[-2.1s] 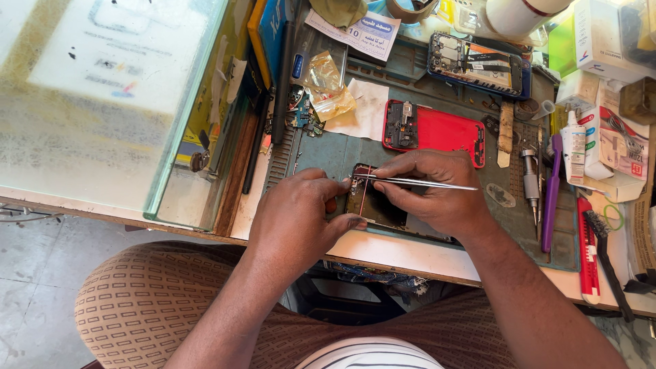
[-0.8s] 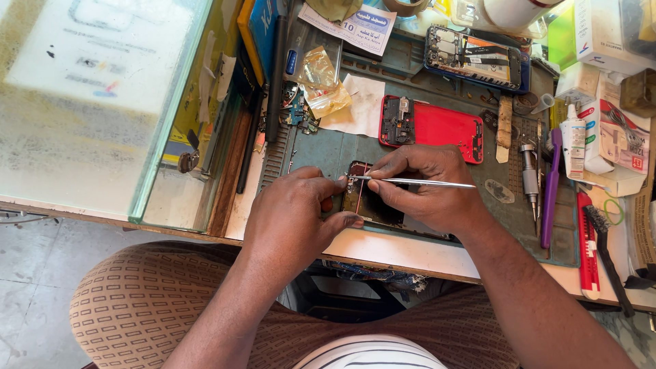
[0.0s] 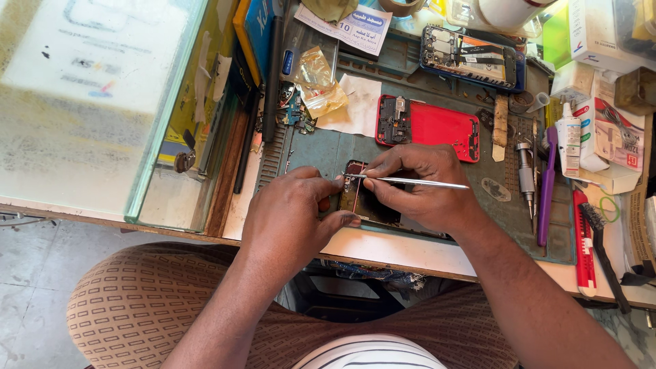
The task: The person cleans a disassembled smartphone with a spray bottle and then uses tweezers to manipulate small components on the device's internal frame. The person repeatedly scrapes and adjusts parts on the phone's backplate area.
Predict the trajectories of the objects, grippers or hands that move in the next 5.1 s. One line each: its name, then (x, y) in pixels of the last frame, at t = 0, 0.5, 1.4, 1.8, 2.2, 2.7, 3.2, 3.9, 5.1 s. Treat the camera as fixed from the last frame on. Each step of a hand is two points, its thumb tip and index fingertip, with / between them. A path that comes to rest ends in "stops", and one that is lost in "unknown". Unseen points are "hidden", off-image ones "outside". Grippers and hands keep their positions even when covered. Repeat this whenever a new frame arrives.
right hand: (372, 185)/(376, 177) (373, 179)/(375, 171) (378, 172)/(386, 173) (376, 174)/(383, 174) (376, 175)/(383, 174) (368, 178)/(372, 171) (376, 175)/(385, 174) (374, 170)/(381, 169) (370, 173)/(380, 172)

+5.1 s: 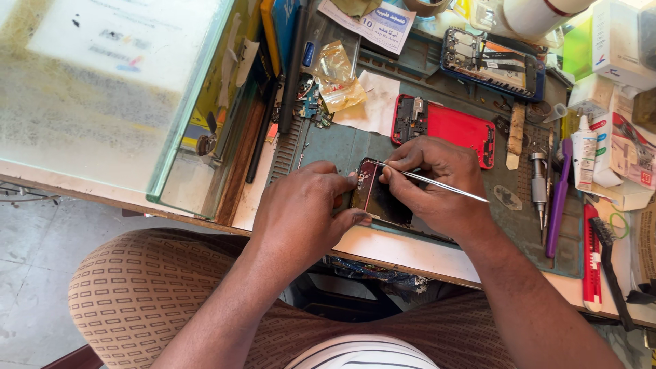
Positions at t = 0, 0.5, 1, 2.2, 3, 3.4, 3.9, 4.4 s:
left hand: (367, 222)/(351, 193) (369, 222)/(354, 191) (367, 221)/(351, 191) (364, 221)/(350, 193) (372, 171)/(350, 174) stops
right hand: (386, 173)/(396, 173) (383, 177)/(390, 173) (392, 172)/(399, 172) (391, 173)/(395, 168) (401, 175)/(407, 173) (394, 175)/(400, 168) (398, 175)/(409, 172) (400, 176)/(409, 175)

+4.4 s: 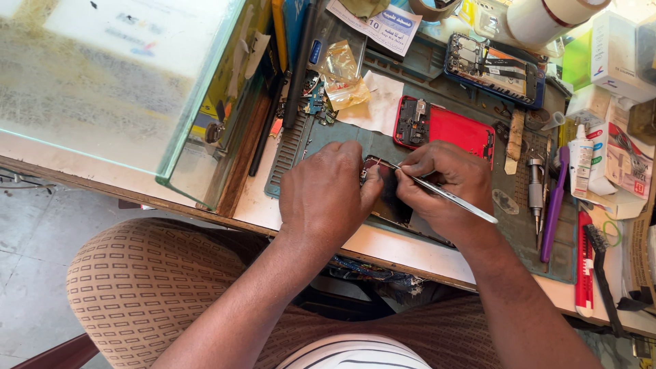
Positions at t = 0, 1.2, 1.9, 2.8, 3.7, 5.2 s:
right hand: (400, 175)/(410, 174) (399, 175)/(405, 171) (390, 177)/(393, 171) (396, 176)/(405, 170) (395, 175)/(406, 165) (390, 173)/(393, 166)

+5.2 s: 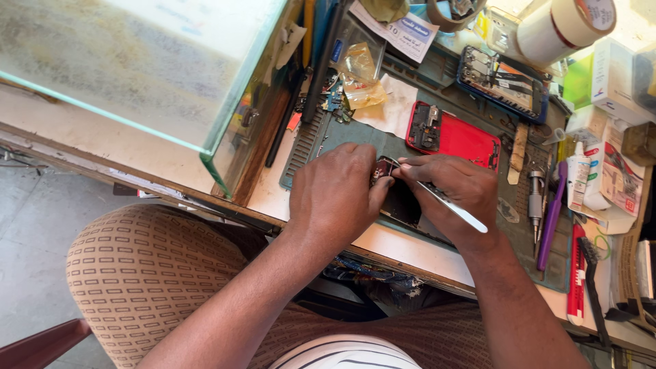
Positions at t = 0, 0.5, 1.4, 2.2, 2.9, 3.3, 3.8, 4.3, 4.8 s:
left hand: (388, 179)/(366, 172) (389, 179)/(367, 171) (395, 192)/(369, 170) (394, 190)/(368, 170) (400, 195)/(367, 167) stops
right hand: (401, 176)/(405, 169) (404, 176)/(415, 169) (399, 178)/(402, 170) (412, 176)/(417, 157) (406, 188)/(410, 173) (405, 189)/(411, 172) (405, 187)/(406, 173) (401, 184)/(401, 171) (407, 179)/(414, 174)

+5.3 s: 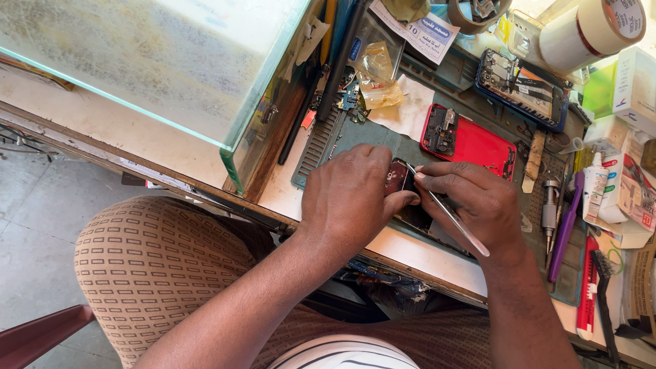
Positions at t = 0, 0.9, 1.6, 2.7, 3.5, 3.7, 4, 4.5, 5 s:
right hand: (418, 190)/(422, 178) (416, 189)/(417, 179) (417, 193)/(417, 179) (415, 191)/(414, 175) (412, 186)/(413, 174) (408, 187)/(410, 174) (410, 190)/(415, 175) (409, 187)/(410, 175) (408, 186)/(409, 175)

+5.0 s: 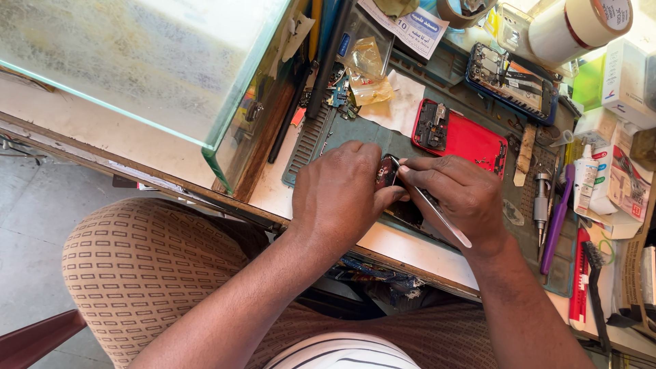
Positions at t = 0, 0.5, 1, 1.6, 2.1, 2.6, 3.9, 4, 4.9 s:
silver metal tweezers: (433, 203) (435, 205) (433, 201) (440, 205) (435, 203) (433, 202) (485, 225) (493, 225) (461, 179)
left hand: (405, 196)/(374, 173) (405, 198)/(373, 173) (404, 196)/(373, 173) (404, 198)/(371, 172) (405, 197)/(374, 173) (404, 197)/(373, 172) (406, 207)/(397, 205) (413, 216)/(400, 212) (385, 210)/(362, 191)
right hand: (401, 182)/(402, 171) (405, 185)/(409, 173) (401, 180)/(405, 170) (406, 187)/(412, 173) (404, 180)/(410, 172) (401, 180)/(407, 170) (433, 223)/(443, 208) (442, 231)/(451, 214) (421, 178)/(424, 163)

